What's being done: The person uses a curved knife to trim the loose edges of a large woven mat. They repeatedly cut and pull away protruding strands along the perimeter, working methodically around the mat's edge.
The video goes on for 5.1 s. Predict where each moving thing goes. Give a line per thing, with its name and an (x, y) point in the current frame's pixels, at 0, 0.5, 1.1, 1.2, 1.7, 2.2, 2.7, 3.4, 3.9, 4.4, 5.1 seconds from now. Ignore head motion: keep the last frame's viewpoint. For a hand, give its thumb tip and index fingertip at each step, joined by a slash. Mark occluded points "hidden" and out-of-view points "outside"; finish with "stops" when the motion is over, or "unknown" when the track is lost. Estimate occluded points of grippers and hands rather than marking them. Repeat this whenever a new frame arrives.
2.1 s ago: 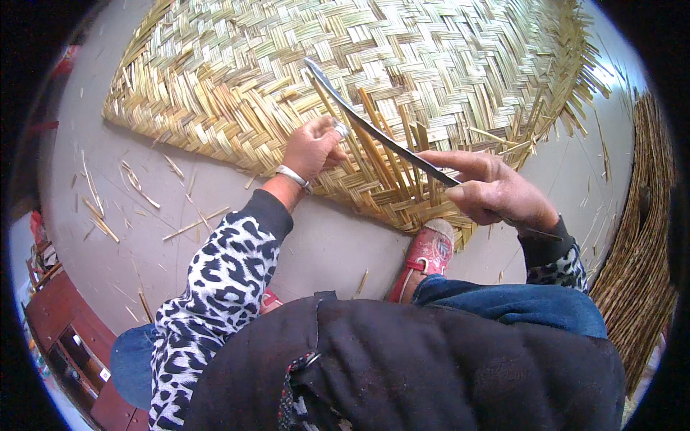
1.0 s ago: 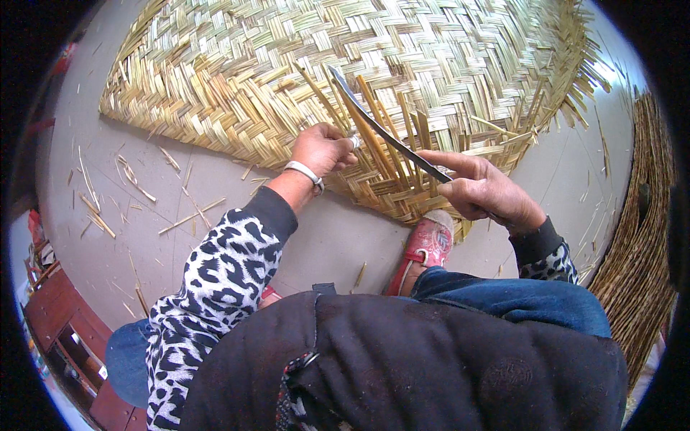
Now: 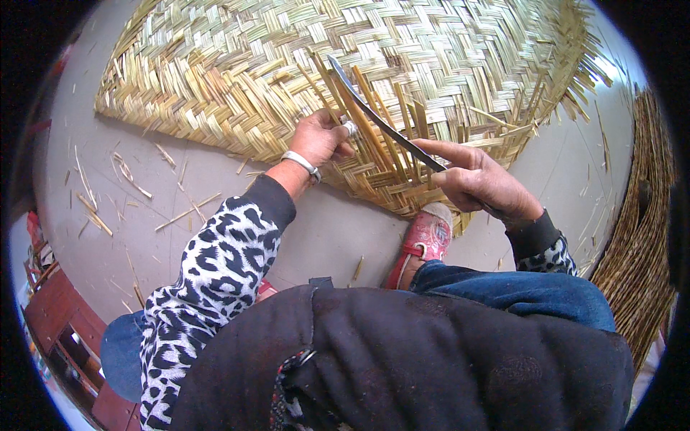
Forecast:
curved steel knife: (392, 134) (393, 133) (393, 132) (394, 133) (391, 136) (384, 147) (377, 141) (353, 113) (352, 115) (436, 150) (407, 160)
left hand: (346, 131)/(348, 120) (340, 139)/(347, 134) (342, 136)/(344, 137) (341, 135)/(344, 137) (344, 123)/(342, 127) (338, 123)/(338, 128) (333, 116)/(331, 125) (345, 127)/(347, 132) (342, 116)/(339, 126) (341, 120)/(330, 129) (357, 130)/(362, 131)
right hand: (441, 179)/(413, 148) (437, 179)/(411, 146) (442, 178)/(414, 147) (443, 179)/(414, 149) (438, 184)/(412, 150) (425, 184)/(402, 156) (410, 178)/(391, 150) (378, 160)/(368, 131) (376, 161)/(366, 128) (491, 207)/(466, 172) (469, 210)/(433, 177)

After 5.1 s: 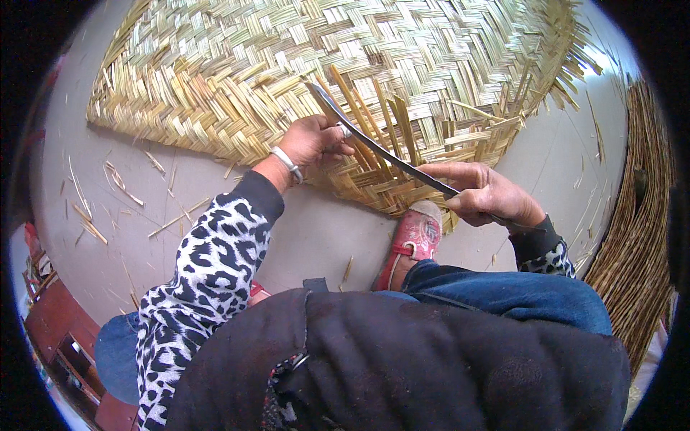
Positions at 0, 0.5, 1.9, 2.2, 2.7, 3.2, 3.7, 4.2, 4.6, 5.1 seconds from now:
curved steel knife: (388, 157) (388, 155) (367, 138) (412, 158) (403, 162) (392, 151) (390, 148) (377, 139) (381, 145) (423, 139)
left hand: (340, 130)/(346, 130) (339, 126)/(338, 138) (339, 139)/(328, 145) (336, 132)/(321, 138) (362, 136)/(364, 135) (357, 135)/(358, 138) (348, 124)/(354, 130) (366, 141)/(365, 147) (356, 136)/(350, 145) (351, 120)/(341, 130)
right hand: (454, 206)/(417, 173) (440, 198)/(412, 171) (397, 182)/(382, 149) (473, 213)/(447, 174) (465, 216)/(433, 180) (434, 198)/(416, 168) (432, 195)/(416, 169) (413, 194)/(401, 161) (415, 197)/(402, 163) (475, 204)/(451, 161)

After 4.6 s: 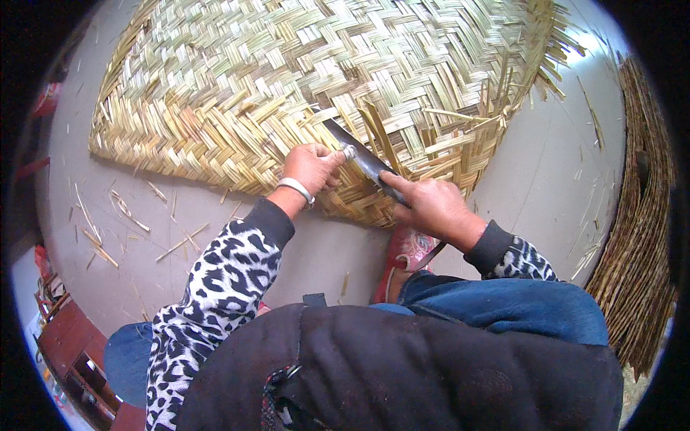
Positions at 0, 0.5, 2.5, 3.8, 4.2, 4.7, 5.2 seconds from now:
curved steel knife: (364, 159) (399, 151) (381, 165) (437, 170) (431, 166) (427, 192) (404, 177)
left hand: (341, 153)/(336, 162) (334, 138)/(326, 149) (362, 168)/(351, 175) (390, 166)/(390, 162) (407, 182)/(403, 178) (389, 175)/(379, 188) (376, 158)/(377, 172)
right hand: (403, 209)/(387, 176) (458, 211)/(431, 170) (418, 214)/(400, 181) (481, 220)/(460, 191) (470, 214)/(450, 184) (476, 239)/(453, 208) (435, 222)/(421, 192)

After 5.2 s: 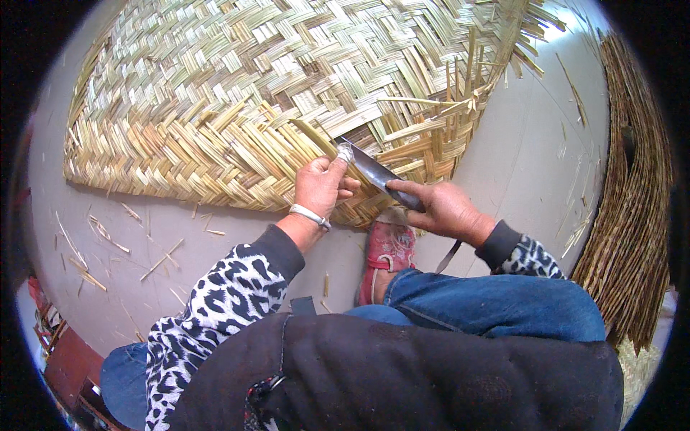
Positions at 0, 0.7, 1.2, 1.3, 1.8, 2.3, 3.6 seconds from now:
curved steel knife: (375, 172) (368, 163) (366, 158) (368, 159) (365, 157) (427, 195) (247, 155)
left hand: (344, 155)/(346, 169) (343, 151)/(348, 159) (350, 158)/(354, 168) (357, 167)/(362, 175) (358, 163)/(349, 177) (358, 169)/(337, 173) (215, 197)/(213, 200)
right hand: (412, 217)/(395, 186) (404, 206)/(388, 173) (409, 203)/(387, 169) (408, 203)/(388, 170) (407, 205)/(387, 169) (487, 243)/(461, 214) (290, 111)/(263, 132)

